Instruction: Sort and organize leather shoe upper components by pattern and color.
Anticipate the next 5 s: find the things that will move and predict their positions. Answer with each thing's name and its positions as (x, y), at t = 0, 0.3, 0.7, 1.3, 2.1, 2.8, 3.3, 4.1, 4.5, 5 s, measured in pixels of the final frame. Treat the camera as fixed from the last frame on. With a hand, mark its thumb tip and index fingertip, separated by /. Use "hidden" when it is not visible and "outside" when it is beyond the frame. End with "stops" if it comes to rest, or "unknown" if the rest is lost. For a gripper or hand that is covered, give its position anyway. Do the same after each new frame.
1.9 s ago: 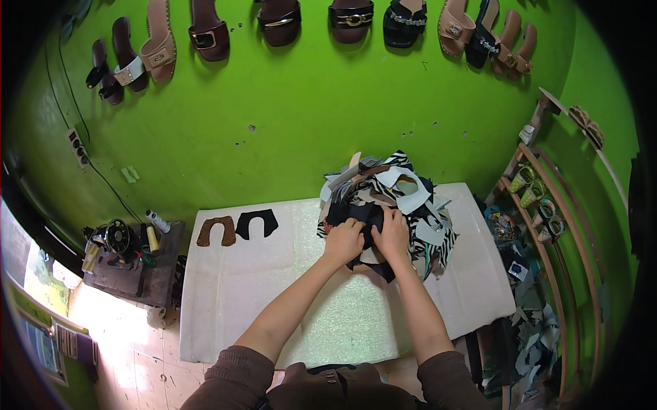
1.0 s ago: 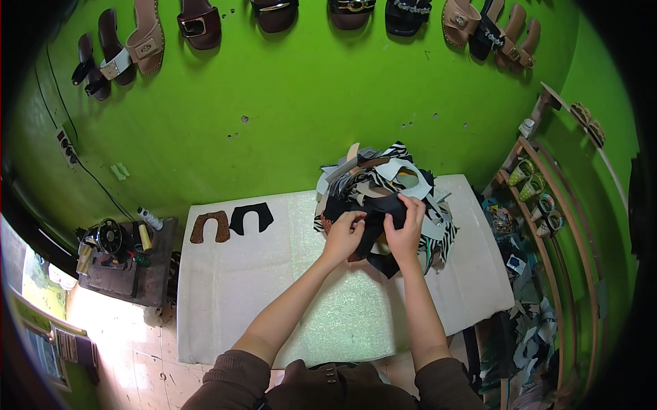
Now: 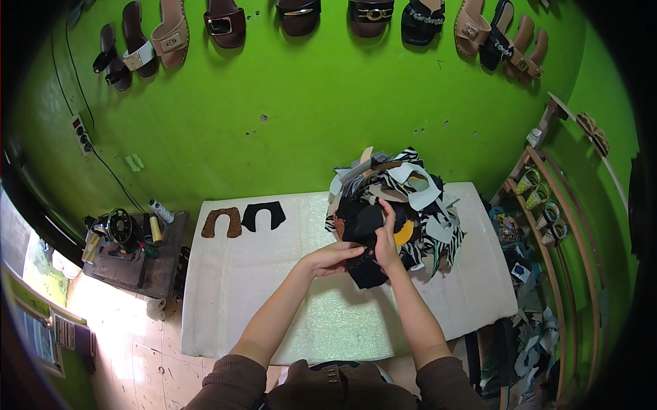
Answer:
black U-shaped leather upper: (368, 222) (359, 232) (333, 237) (326, 254) (279, 253) (263, 225) (264, 208) stops
left hand: (364, 250)/(369, 250) (344, 241)/(345, 237) (325, 235)/(324, 229) (320, 254)/(322, 246) (263, 262)/(268, 265) (248, 232)/(246, 233) (253, 218)/(251, 218) (254, 219)/(249, 217) (264, 227)/(252, 210) (268, 227)/(265, 214)
right hand: (377, 228)/(379, 199) (365, 241)/(374, 212) (365, 261)/(358, 248) (329, 257)/(332, 250) (301, 252)/(304, 249) (285, 226)/(285, 224) (285, 213)/(283, 210) (281, 216)/(284, 210) (277, 221)/(285, 209) (272, 226)/(272, 214)

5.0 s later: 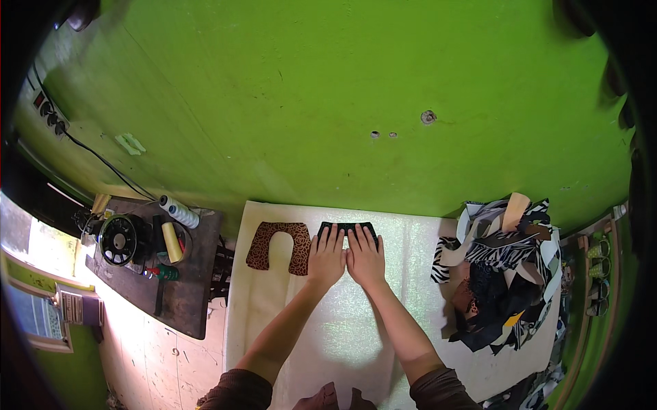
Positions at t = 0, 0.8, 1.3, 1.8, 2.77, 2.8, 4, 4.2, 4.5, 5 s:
black U-shaped leather upper: hidden hidden hidden hidden hidden hidden (524, 301) (509, 306) (500, 307) (504, 306)
left hand: (345, 250)/(341, 230) (340, 236)/(338, 220) (348, 247)/(345, 227) (352, 277)/(343, 253) (458, 326)/(465, 301) (461, 325)/(469, 301) (504, 326)/(511, 302) (503, 328)/(503, 296) (487, 316)/(491, 290) (483, 321)/(484, 306)
right hand: (351, 250)/(352, 231) (355, 237)/(354, 226) (352, 246)/(356, 228) (355, 278)/(364, 257) (474, 319)/(481, 309) (480, 318)/(488, 307) (525, 305)/(535, 283) (518, 315)/(518, 286) (506, 320)/(516, 290) (521, 312)/(527, 302)

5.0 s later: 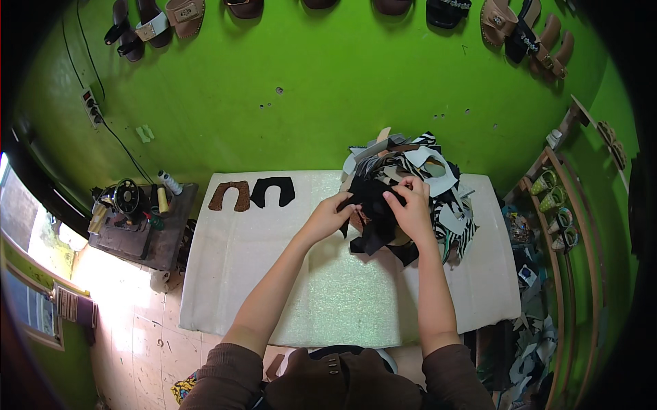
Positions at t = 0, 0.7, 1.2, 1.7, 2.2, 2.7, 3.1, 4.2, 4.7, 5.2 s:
black U-shaped leather upper: (370, 194) (348, 209) (345, 219) (343, 221) (327, 216) (304, 224) (279, 216) (274, 182) stops
left hand: (355, 208)/(357, 201) (333, 202)/(335, 198) (348, 229)/(348, 206) (348, 231)/(343, 204) (312, 215)/(310, 212) (282, 233)/(286, 233) (265, 229)/(266, 230) (263, 197)/(260, 200) (274, 204)/(263, 188) (278, 218)/(273, 203)
right hand: (389, 195)/(394, 189) (358, 225)/(368, 195) (352, 229)/(353, 212) (353, 228)/(353, 216) (352, 225)/(352, 221) (327, 227)/(327, 228) (306, 228)/(305, 228) (300, 191)/(301, 190) (286, 202)/(294, 188) (282, 218)/(289, 203)

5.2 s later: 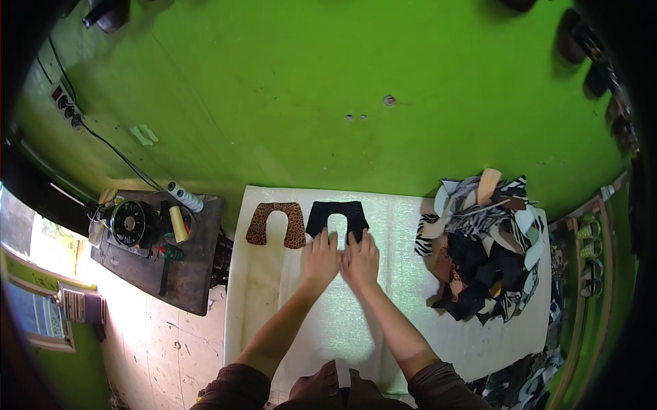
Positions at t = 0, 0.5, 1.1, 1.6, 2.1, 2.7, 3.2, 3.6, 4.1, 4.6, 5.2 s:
black U-shaped leather upper: hidden hidden hidden (476, 289) (453, 302) (438, 320) (406, 306) (418, 303) (424, 315) (413, 313) (424, 321)
black U-shaped leather upper: hidden hidden hidden hidden hidden hidden (477, 286) (479, 265) (503, 269) (429, 326) (425, 333)
left hand: (339, 251)/(332, 232) (382, 294)/(384, 280) (449, 306)/(448, 291) (471, 297)/(472, 279) (451, 286)/(448, 286) (422, 321)/(426, 314) (410, 299)/(410, 284) (418, 301)/(420, 286) (431, 295)/(434, 285) (424, 294)/(424, 287) (430, 325)/(445, 295)
right hand: (344, 252)/(354, 233) (384, 299)/(386, 291) (454, 310)/(458, 300) (486, 291)/(489, 286) (469, 309)/(468, 296) (443, 317)/(442, 310) (475, 299)/(481, 285) (490, 270)/(490, 262) (520, 264)/(512, 259) (449, 326)/(451, 318) (440, 322)/(440, 303)

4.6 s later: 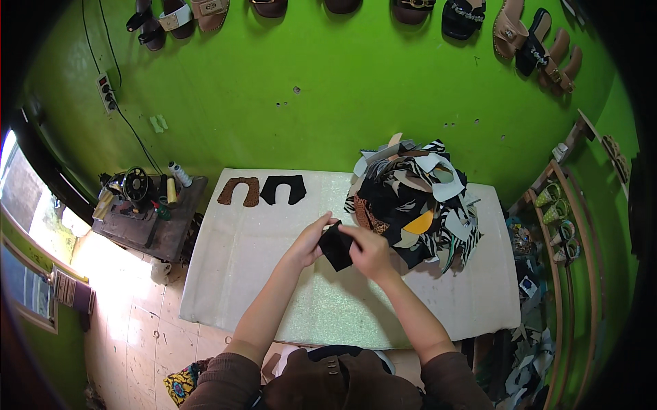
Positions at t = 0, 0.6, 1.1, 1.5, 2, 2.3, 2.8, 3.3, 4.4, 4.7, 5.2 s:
black U-shaped leather upper: (328, 241) (333, 240) (328, 236) (327, 239) (321, 232) (320, 232) (328, 254) (324, 262) (298, 218) (288, 213) (288, 187)
black U-shaped leather upper: (339, 246) (340, 257) (343, 259) (335, 251) (345, 244) (349, 250) (343, 253) (343, 246) (298, 213) (285, 207) (285, 180)
left hand: (332, 218)/(338, 220) (339, 244)/(350, 219) (330, 240)/(342, 214) (331, 239)/(341, 211) (323, 230)/(333, 210) (324, 216)/(333, 210) (338, 225)/(349, 229) (339, 257)/(352, 222) (288, 234)/(292, 230) (274, 226)/(274, 224) (272, 197)/(270, 196)
right hand: (351, 239)/(347, 226) (354, 250)/(352, 232) (346, 257)/(347, 254) (338, 254)/(340, 236) (354, 246)/(358, 243) (357, 251)/(355, 245) (345, 259)/(341, 255) (341, 254)/(342, 234) (318, 225)/(318, 222) (307, 226)/(307, 223) (305, 195)/(307, 193)

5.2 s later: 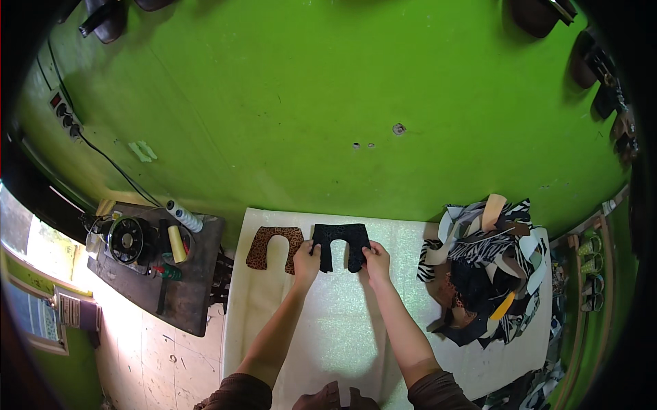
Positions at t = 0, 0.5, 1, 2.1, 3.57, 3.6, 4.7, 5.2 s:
black U-shaped leather upper: hidden hidden hidden hidden (469, 318) (471, 317) (405, 307) (356, 292)
left hand: (318, 245)/(313, 241) (316, 246)/(312, 240) (332, 253)/(320, 236) (406, 322)/(404, 311) (460, 326)/(459, 323) (460, 326)/(459, 323) (380, 313)/(375, 310) (338, 301)/(337, 300)
right hand: (363, 247)/(364, 242) (365, 249)/(368, 242) (350, 256)/(358, 241) (411, 326)/(410, 319) (484, 313)/(481, 308) (487, 310)/(484, 306) (424, 316)/(421, 315) (377, 295)/(376, 297)

